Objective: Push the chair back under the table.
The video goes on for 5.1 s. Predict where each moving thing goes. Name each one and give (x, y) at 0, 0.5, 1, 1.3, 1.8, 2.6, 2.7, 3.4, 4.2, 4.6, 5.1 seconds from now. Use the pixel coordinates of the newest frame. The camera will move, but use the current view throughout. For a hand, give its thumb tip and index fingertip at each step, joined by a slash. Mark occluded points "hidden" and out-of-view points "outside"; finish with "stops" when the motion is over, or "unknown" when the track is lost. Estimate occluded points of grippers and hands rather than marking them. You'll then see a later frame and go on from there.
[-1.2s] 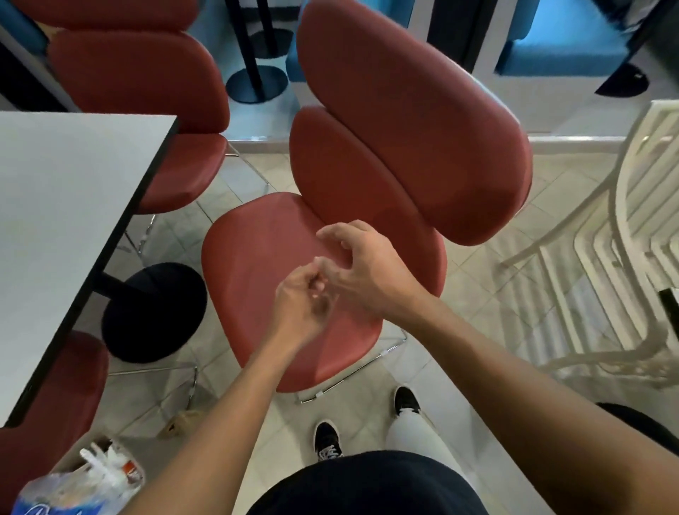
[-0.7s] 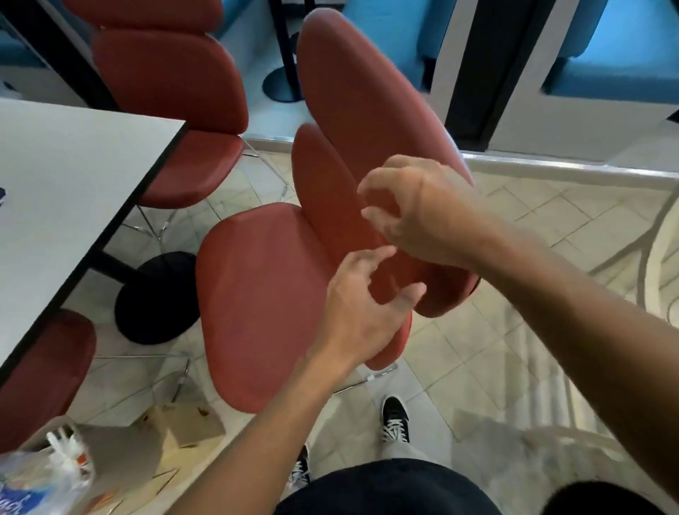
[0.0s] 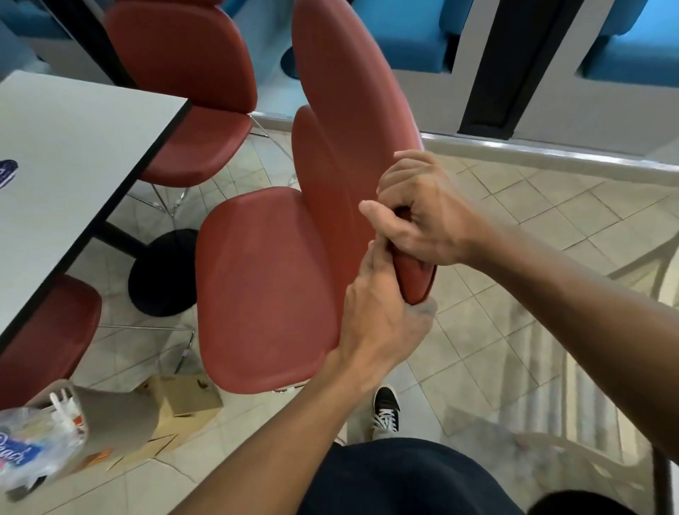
red padded chair with chrome legs: (324, 223) (300, 247) (305, 231) (298, 222) (278, 249) (294, 272) (295, 272) (296, 279) (275, 276) (259, 276) (241, 267)
left hand: (428, 294)/(396, 231) (347, 381)/(332, 335) (385, 285)/(317, 245) (367, 293)/(309, 254) (349, 368)/(281, 308) (276, 309)/(311, 353) (275, 313)/(307, 354) (287, 311)/(275, 324) (230, 291)/(242, 312) (176, 295)/(195, 315) (150, 283)/(166, 297)
right hand: (363, 195)/(395, 226) (281, 286)/(321, 315) (316, 217)/(324, 226) (307, 206)/(331, 224) (273, 282)/(311, 289) (310, 126)/(337, 143) (309, 124)/(339, 141) (312, 148)/(347, 157) (296, 155)/(335, 161) (263, 154)/(296, 162) (240, 146)/(272, 149)

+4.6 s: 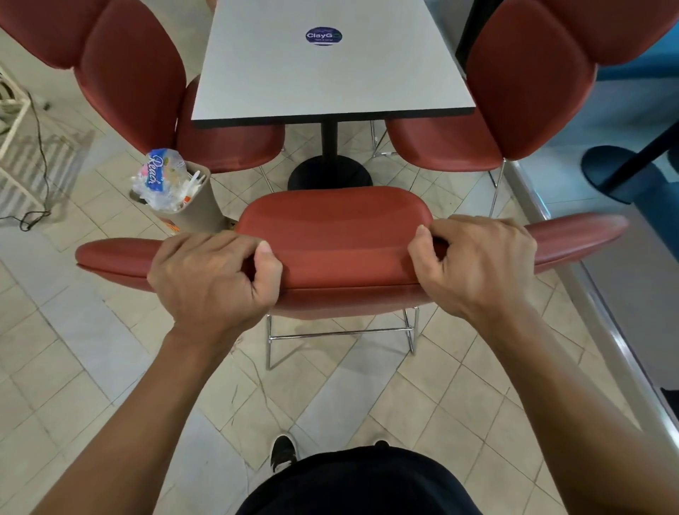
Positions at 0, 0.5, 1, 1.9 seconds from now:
red padded chair with chrome legs: (342, 268) (344, 238) (349, 213) (333, 187)
left hand: (252, 236)/(251, 256) (256, 207)/(258, 222) (273, 179)/(272, 195) (258, 147)/(258, 164)
right hand: (432, 223)/(448, 257) (428, 197)/(446, 227) (432, 166)/(447, 194) (411, 144)/(425, 170)

